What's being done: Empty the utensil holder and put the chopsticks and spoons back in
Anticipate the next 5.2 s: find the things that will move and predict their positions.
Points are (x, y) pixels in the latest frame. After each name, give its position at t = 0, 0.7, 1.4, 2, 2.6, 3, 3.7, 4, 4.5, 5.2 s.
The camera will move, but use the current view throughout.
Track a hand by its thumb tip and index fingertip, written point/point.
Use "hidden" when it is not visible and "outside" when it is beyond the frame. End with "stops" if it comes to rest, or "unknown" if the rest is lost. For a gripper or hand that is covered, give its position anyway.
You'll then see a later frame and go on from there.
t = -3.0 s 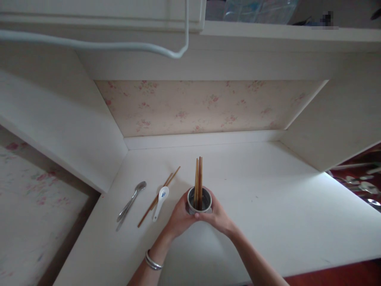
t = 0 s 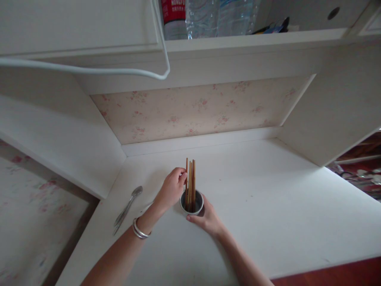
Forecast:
light wooden chopstick: (160, 191) (160, 191) (160, 191) (149, 183) (129, 167) (181, 160) (193, 183) (194, 183) hidden hidden
left hand: (187, 173)/(188, 175) (189, 199)/(184, 183) unknown
right hand: (188, 218)/(192, 192) (187, 218)/(191, 192) (157, 199)/(156, 199) unknown

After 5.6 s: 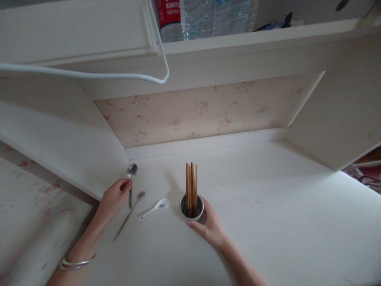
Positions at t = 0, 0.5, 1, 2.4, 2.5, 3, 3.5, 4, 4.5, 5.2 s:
metal utensil holder cup: (192, 209) (193, 210) (193, 210) (184, 210) (183, 210) (183, 209) (183, 208) (185, 210) (187, 211) (190, 211)
shorter metal spoon: (131, 185) (182, 191) (187, 201) (180, 200) (179, 199) (179, 199) (179, 198) (179, 199) (182, 199) (185, 200)
long thin metal spoon: (129, 215) (129, 215) (129, 215) (130, 216) (128, 216) (118, 209) (197, 191) (196, 195) (198, 196) (195, 196)
left hand: (131, 181)/(131, 183) (181, 187)/(182, 188) (184, 200)/(183, 194) (190, 222)/(181, 194) (190, 222)/(181, 194) unknown
right hand: (189, 223)/(195, 196) (190, 223)/(196, 196) (190, 223)/(195, 197) (127, 205)/(131, 204) unknown

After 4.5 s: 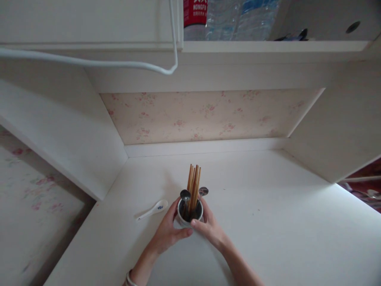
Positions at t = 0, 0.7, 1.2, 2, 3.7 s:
metal utensil holder cup: (190, 214) (194, 214) (194, 215) (198, 213) (243, 175)
shorter metal spoon: (186, 201) (188, 202) (189, 204) (190, 200) (240, 163)
long thin metal spoon: (199, 199) (201, 200) (202, 201) (204, 200) (253, 163)
white ceramic soup spoon: (153, 210) (160, 209) (179, 193) (196, 213) (246, 169)
left hand: (192, 232)/(185, 197) (163, 203)/(162, 209) (171, 180)/(168, 179) (189, 207)/(186, 201) (198, 221)/(199, 223)
right hand: (192, 221)/(193, 195) (194, 224)/(191, 199) (194, 226)/(192, 199) (195, 228)/(194, 197) (243, 184)/(254, 173)

